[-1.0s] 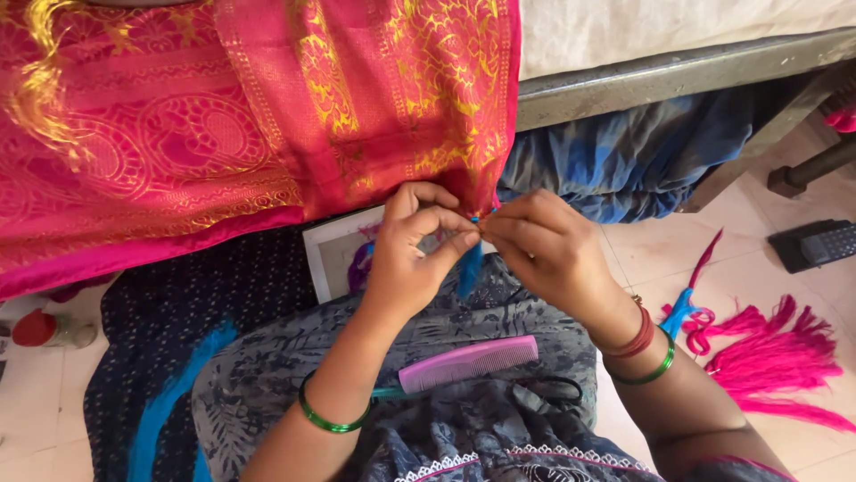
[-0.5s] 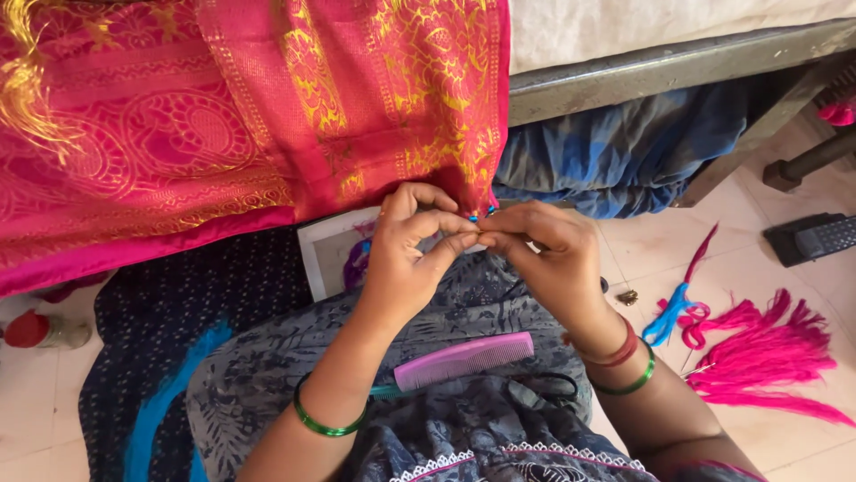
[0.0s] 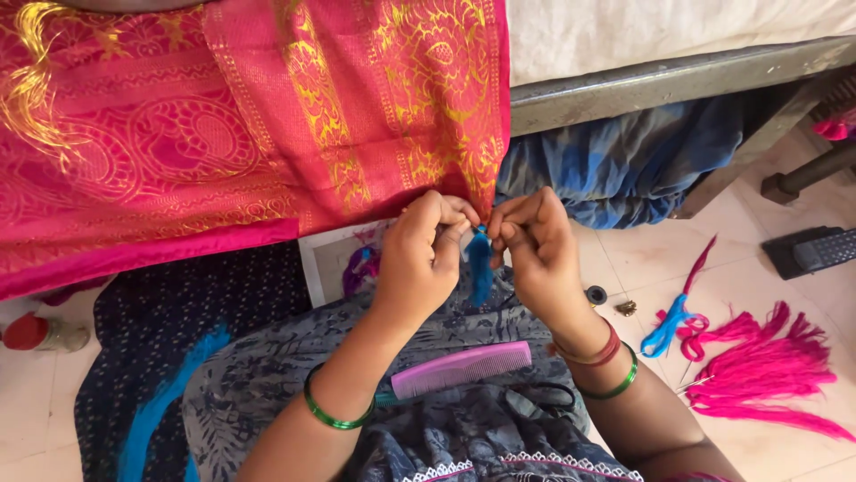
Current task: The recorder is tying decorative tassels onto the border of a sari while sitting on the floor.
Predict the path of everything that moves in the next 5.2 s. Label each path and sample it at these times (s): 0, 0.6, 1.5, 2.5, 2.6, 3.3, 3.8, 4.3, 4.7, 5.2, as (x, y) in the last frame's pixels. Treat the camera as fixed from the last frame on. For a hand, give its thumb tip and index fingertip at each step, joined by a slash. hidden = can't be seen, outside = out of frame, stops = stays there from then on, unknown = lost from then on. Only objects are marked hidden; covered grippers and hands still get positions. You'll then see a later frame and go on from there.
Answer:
blue thread tassel: (479, 262) (460, 245) (464, 251) (473, 249) (474, 250) (463, 253) (455, 245) (459, 254) (459, 247) (478, 260)
left hand: (463, 220)/(455, 224) (452, 220)/(442, 226) (455, 225)/(446, 231) (459, 226)/(449, 231) (458, 224)/(447, 229) (450, 226)/(443, 229) (447, 226)/(439, 228) (445, 227)/(436, 231) (450, 231)/(441, 233) (495, 229)/(493, 223)
right hand: (505, 224)/(515, 223) (517, 216)/(507, 213) (484, 232)/(487, 222) (490, 229)/(489, 219) (491, 230)/(489, 220) (477, 238)/(487, 222) (511, 223)/(511, 203) (483, 230)/(488, 203) (487, 234)/(490, 225) (503, 246)/(506, 235)

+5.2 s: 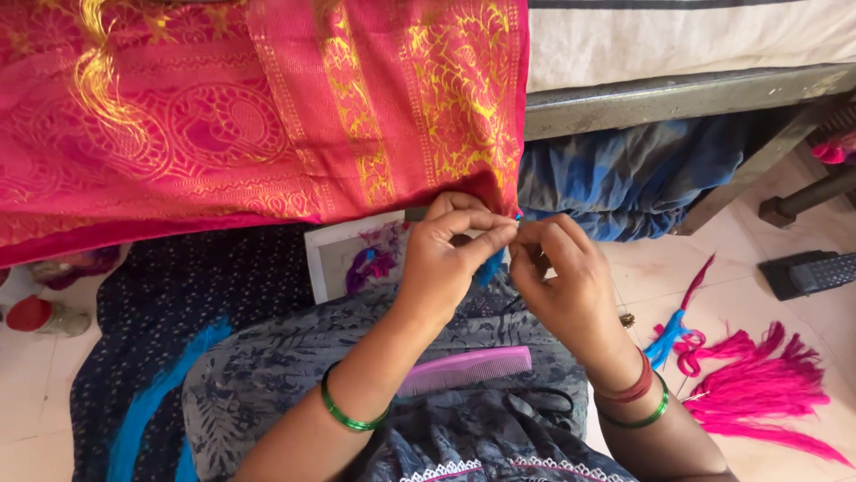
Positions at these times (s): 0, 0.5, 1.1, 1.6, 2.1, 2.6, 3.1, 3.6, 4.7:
blue thread tassel: (491, 264) (492, 261) (462, 270) (463, 261) (485, 289) (486, 269) (483, 265) (469, 277) (495, 214)
left hand: (509, 234)/(508, 228) (492, 235)/(488, 230) (470, 234)/(473, 232) (480, 247)/(471, 241) (483, 254)/(475, 251) (483, 258)/(475, 252) (473, 242)/(464, 240) (460, 231)/(453, 233) (484, 219)/(481, 218)
right hand: (516, 251)/(521, 240) (518, 230)/(521, 213) (487, 235)/(484, 223) (498, 237)/(500, 219) (504, 259)/(499, 242) (539, 259)/(545, 240) (509, 241)/(515, 243) (498, 240)/(505, 244) (573, 459)/(549, 422)

